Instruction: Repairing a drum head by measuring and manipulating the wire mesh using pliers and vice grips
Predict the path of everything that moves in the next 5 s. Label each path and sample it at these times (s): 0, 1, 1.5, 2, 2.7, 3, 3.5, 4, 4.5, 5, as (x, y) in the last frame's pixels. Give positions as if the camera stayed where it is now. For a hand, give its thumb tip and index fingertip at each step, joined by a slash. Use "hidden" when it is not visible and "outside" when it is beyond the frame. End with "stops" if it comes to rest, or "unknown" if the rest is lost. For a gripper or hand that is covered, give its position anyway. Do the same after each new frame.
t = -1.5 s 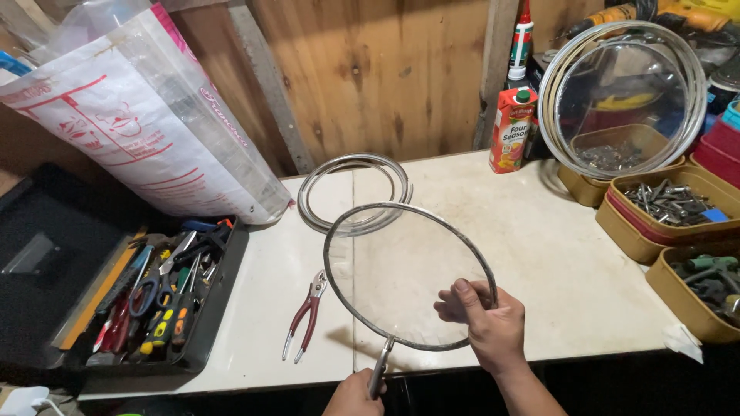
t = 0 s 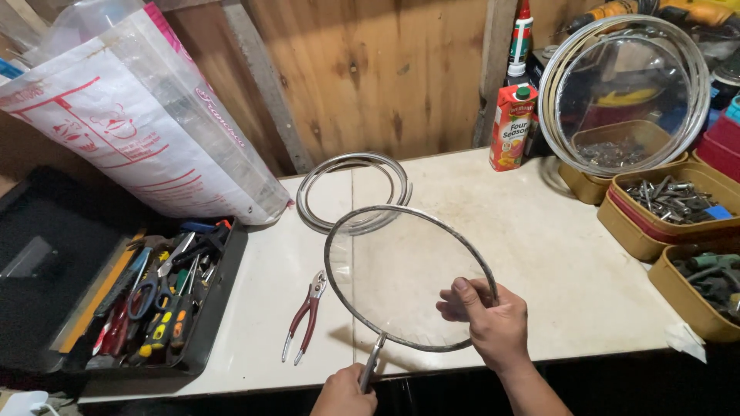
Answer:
round drum head with metal rim: (410, 278) (407, 290) (432, 288) (427, 287) (422, 287) stops
silver vice grips: (371, 363) (388, 382) (393, 388) (399, 394) (394, 391) (394, 391) (390, 389) (385, 386) stops
left hand: (370, 394)/(369, 388) (394, 412)/(394, 409) unknown
right hand: (458, 281)/(453, 291) (446, 290)/(444, 291) (468, 283)/(476, 293) (459, 273)/(473, 285) (459, 273)/(467, 291) (453, 274)/(462, 293) (449, 279)/(458, 296) (453, 277)/(461, 295) stops

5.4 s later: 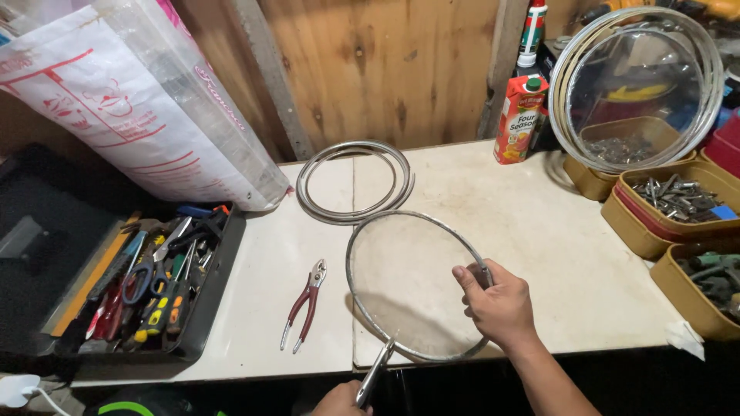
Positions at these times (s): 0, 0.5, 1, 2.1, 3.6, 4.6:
left hand: (371, 411)/(368, 400) (376, 411)/(382, 403) outside/(386, 408) outside/(378, 414) outside/(378, 409) (375, 412)/(382, 408)
right hand: (456, 268)/(466, 288) (453, 280)/(448, 278) (446, 274)/(445, 282) (447, 267)/(449, 279) stops

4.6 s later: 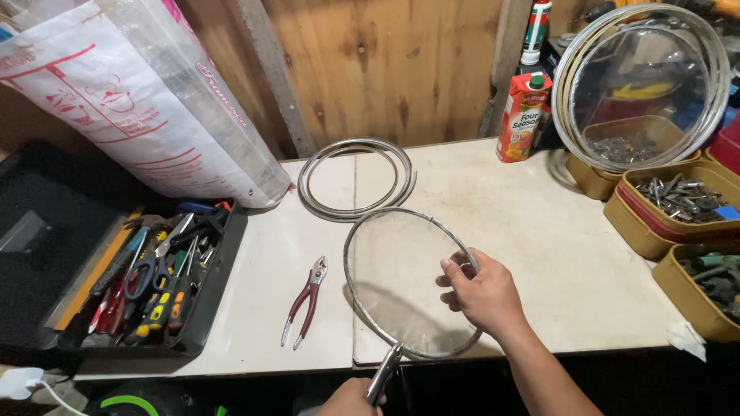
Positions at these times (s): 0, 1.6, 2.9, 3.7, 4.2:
left hand: (376, 408)/(382, 404) outside/(403, 404) outside/(396, 409) (386, 410)/(387, 398) (382, 407)/(390, 398)
right hand: (446, 261)/(447, 273) (459, 265)/(458, 260) (446, 273)/(447, 262) (457, 269)/(456, 256) (457, 282)/(463, 258)

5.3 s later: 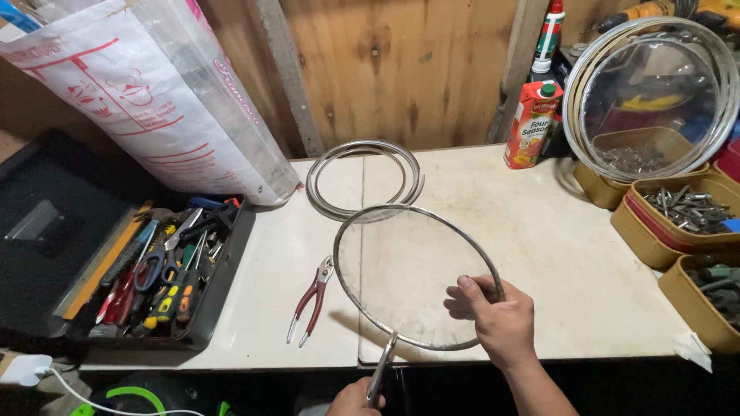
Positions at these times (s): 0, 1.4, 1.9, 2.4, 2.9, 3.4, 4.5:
silver vice grips: (380, 369) (370, 361) (368, 359) (365, 359) (392, 372) (386, 369) (375, 361)
left hand: (372, 413)/(379, 396) (357, 396)/(367, 382) (354, 397)/(359, 385) (352, 394)/(358, 380) (386, 415)/(396, 396) (380, 403)/(388, 394) (362, 393)/(376, 380)

